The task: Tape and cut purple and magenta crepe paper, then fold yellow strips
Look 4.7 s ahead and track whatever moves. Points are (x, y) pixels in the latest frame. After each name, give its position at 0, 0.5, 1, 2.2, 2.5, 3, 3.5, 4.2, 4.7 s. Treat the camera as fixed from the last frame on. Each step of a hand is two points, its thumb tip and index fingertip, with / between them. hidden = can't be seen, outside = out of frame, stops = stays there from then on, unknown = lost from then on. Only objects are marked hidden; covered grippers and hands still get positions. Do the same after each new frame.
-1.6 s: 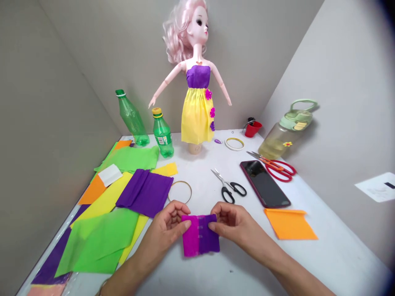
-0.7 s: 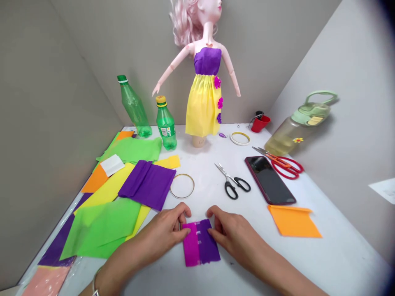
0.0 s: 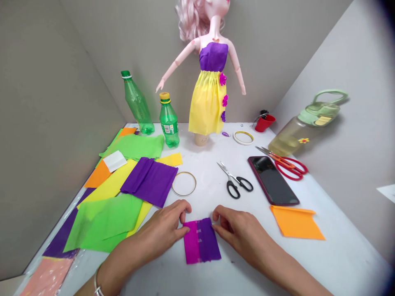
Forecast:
taped magenta and purple paper piece: (202, 241) (202, 241) (202, 240) (201, 235) (198, 218) (206, 216) (207, 240) (200, 265) (198, 239)
left hand: (186, 228)/(189, 219) (183, 228)/(184, 223) (184, 227)/(185, 224) (199, 219)/(197, 205) (193, 204)/(190, 194) (200, 214)/(198, 205) (203, 233)/(200, 215) (195, 259)/(203, 234) (195, 228)/(200, 208)
right hand: (217, 225)/(217, 225) (214, 229)/(217, 233) (214, 224)/(215, 227) (207, 225)/(201, 211) (207, 225)/(207, 225) (218, 205)/(218, 211) (224, 197)/(220, 201) (203, 241)/(202, 224) (212, 228)/(204, 213)

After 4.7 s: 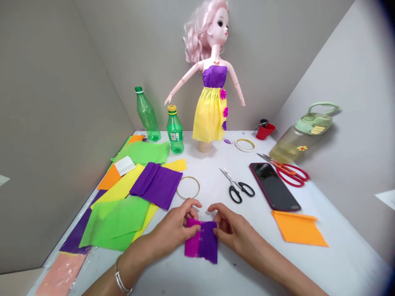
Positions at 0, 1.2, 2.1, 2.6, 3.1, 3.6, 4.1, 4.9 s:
folded purple crepe paper: (157, 185) hidden (133, 165) (135, 170) stops
yellow crepe paper strip: (175, 166) (175, 166) (175, 166) (181, 166) (150, 166) (150, 190) stops
right hand: (215, 230)/(207, 216) (217, 214)/(227, 223) (215, 215)/(225, 224) (217, 216)/(224, 225) (217, 223)/(215, 222) (219, 223)/(220, 222) (217, 213)/(214, 213) (207, 206)/(203, 205)

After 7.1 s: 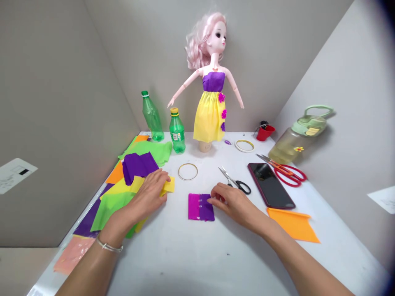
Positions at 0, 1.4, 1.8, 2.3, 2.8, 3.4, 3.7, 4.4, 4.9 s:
yellow crepe paper strip: (152, 184) (209, 278) (203, 282) (202, 275) (197, 274) (195, 273) (196, 272) (197, 273) (195, 270)
left hand: (163, 193)/(172, 185) (168, 267)/(183, 270) (163, 268)/(175, 266) (168, 271)/(173, 273) (163, 264)/(167, 266) (160, 267)/(160, 270) (160, 263)/(158, 268) (160, 260)/(156, 266) (159, 258)/(156, 266)
right hand: (211, 199)/(214, 202) (256, 295)/(241, 288) outside/(238, 292) outside/(241, 294) (237, 292)/(221, 285) outside outside outside/(232, 295) outside

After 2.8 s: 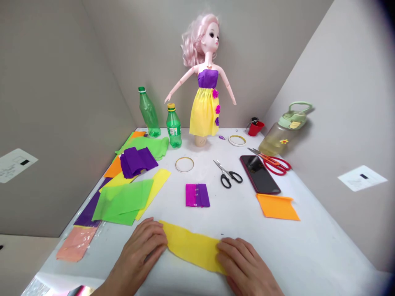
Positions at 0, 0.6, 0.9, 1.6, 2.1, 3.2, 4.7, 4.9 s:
left hand: (164, 245)/(167, 247) (161, 248)/(161, 251) (161, 245)/(159, 250) (160, 243)/(157, 249) (160, 241)/(157, 248) (156, 241)/(154, 246) unknown
right hand: (229, 261)/(216, 258) (231, 273)/(223, 269) (229, 267)/(223, 269) (221, 275)/(226, 267) (228, 269)/(224, 270) (225, 260)/(227, 271) unknown

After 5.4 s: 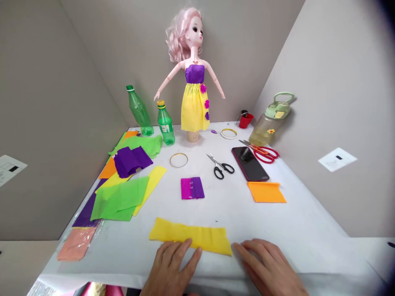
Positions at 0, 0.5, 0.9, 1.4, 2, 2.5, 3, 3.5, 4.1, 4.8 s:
left hand: outside/(199, 249) (204, 287)/(200, 248) (210, 288)/(210, 254) outside/(214, 252) outside/(222, 253) outside/(204, 251) (153, 240)/(158, 232) (151, 237)/(152, 240) (151, 239)/(160, 243) (168, 272)/(176, 247)
right hand: (250, 263)/(235, 248) (230, 253)/(226, 261) (228, 248)/(228, 261) (228, 246)/(230, 256) (240, 269)/(226, 258) (231, 269)/(220, 258) (230, 264)/(220, 255) stops

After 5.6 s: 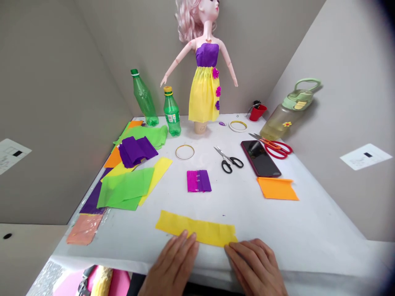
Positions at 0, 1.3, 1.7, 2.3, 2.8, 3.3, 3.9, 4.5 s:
yellow crepe paper strip: (197, 229) (200, 231) (202, 231) (206, 222) (210, 222) (211, 225) (209, 230) (213, 227)
left hand: (191, 276)/(194, 246) (169, 235)/(172, 217) (189, 239)/(187, 224) (192, 235)/(195, 233) (211, 225)/(213, 231) (213, 229)/(212, 238) (221, 235)/(218, 242) (207, 232)/(209, 235)
right hand: (241, 259)/(227, 250) (239, 248)/(231, 230) (218, 239)/(215, 224) (224, 227)/(218, 217) (231, 221)/(230, 214) (242, 244)/(226, 237) (244, 252)/(229, 244) (239, 240)/(233, 240)

